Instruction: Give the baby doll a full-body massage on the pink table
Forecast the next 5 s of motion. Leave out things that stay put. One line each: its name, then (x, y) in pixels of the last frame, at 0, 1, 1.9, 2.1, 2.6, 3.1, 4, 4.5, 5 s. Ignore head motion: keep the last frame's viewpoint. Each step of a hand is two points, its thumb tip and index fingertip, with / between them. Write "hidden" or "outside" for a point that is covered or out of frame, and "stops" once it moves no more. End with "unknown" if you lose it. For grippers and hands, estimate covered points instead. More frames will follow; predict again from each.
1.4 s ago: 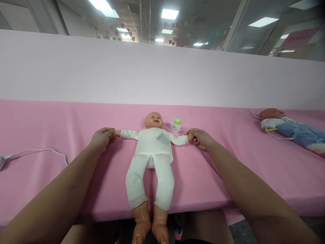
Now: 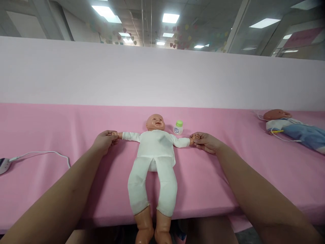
left hand: (120, 136)/(117, 134) (115, 133)/(113, 133) (112, 135)/(112, 133) (113, 134)/(112, 133) (111, 135)/(112, 133) (113, 133)/(110, 135) (114, 132)/(110, 135) (115, 133)/(114, 131) (132, 139)/(129, 137)
right hand: (193, 141)/(192, 137) (200, 138)/(199, 134) (202, 137)/(201, 132) (200, 135)/(202, 134) (200, 135)/(199, 135) (199, 135)/(201, 137) (198, 133)/(201, 137) (199, 133)/(197, 132) (188, 139)/(187, 136)

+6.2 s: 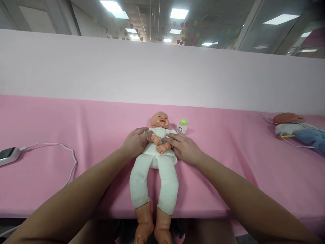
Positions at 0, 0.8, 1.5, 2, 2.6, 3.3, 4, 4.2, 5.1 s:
left hand: (146, 140)/(152, 133) (130, 128)/(131, 131) (145, 147)/(153, 139) (145, 142)/(149, 136) (129, 127)/(130, 130) (149, 145)/(154, 138) (135, 131)/(133, 131) (131, 129)/(129, 131) (146, 142)/(149, 136)
right hand: (173, 145)/(164, 140) (189, 133)/(191, 129) (177, 149)/(166, 146) (175, 145)/(171, 137) (191, 133)/(191, 133) (174, 148)/(166, 145) (191, 131)/(192, 130) (191, 132)/(192, 132) (174, 147)/(171, 143)

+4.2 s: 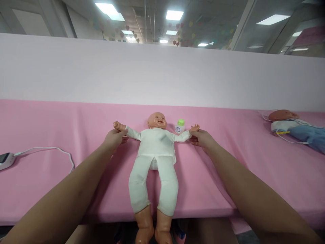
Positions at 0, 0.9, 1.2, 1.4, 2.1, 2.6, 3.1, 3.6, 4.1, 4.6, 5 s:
left hand: (129, 130)/(127, 132) (145, 143)/(147, 137) (145, 143)/(147, 137) (141, 138)/(141, 133) (129, 129)/(128, 130) (145, 140)/(145, 134) (145, 141)/(147, 136) (125, 131)/(125, 133) (130, 129)/(128, 130) (147, 142)/(149, 137) (135, 132)/(134, 132)
right hand: (189, 132)/(190, 132) (173, 147)/(170, 143) (172, 147)/(170, 142) (178, 137)/(180, 133) (188, 130)/(191, 127) (174, 143)/(171, 137) (172, 144)/(170, 136) (188, 132)/(195, 127) (186, 130)/(195, 120) (171, 146)/(163, 142) (180, 135)/(182, 124)

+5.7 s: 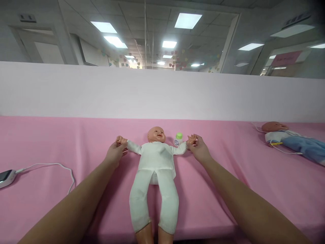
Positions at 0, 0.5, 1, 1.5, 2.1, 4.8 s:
left hand: (129, 142)/(127, 143) (145, 156)/(150, 151) (140, 149)/(141, 144) (126, 146)/(123, 145) (146, 154)/(148, 149) unknown
right hand: (187, 144)/(193, 136) (171, 160)/(166, 153) (177, 150)/(175, 143) (187, 146)/(191, 145) (176, 152)/(174, 142) (187, 146)/(188, 140)

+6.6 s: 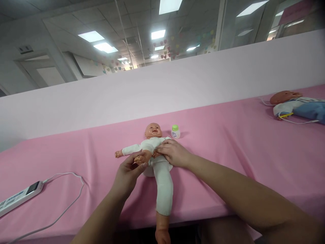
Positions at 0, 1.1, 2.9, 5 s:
left hand: (147, 162)/(145, 153) (131, 231)/(128, 213) unknown
right hand: (164, 153)/(154, 155) (183, 136)/(189, 128) (186, 135)/(190, 129) (178, 132)/(182, 124)

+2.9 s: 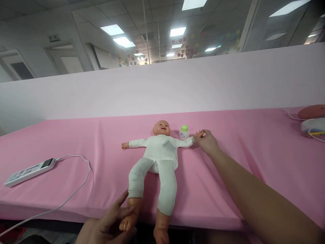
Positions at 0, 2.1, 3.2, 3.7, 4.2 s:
right hand: (195, 136)/(201, 131) (188, 132)/(194, 125) (185, 135)/(184, 127) (197, 141)/(202, 133) (178, 141)/(179, 130)

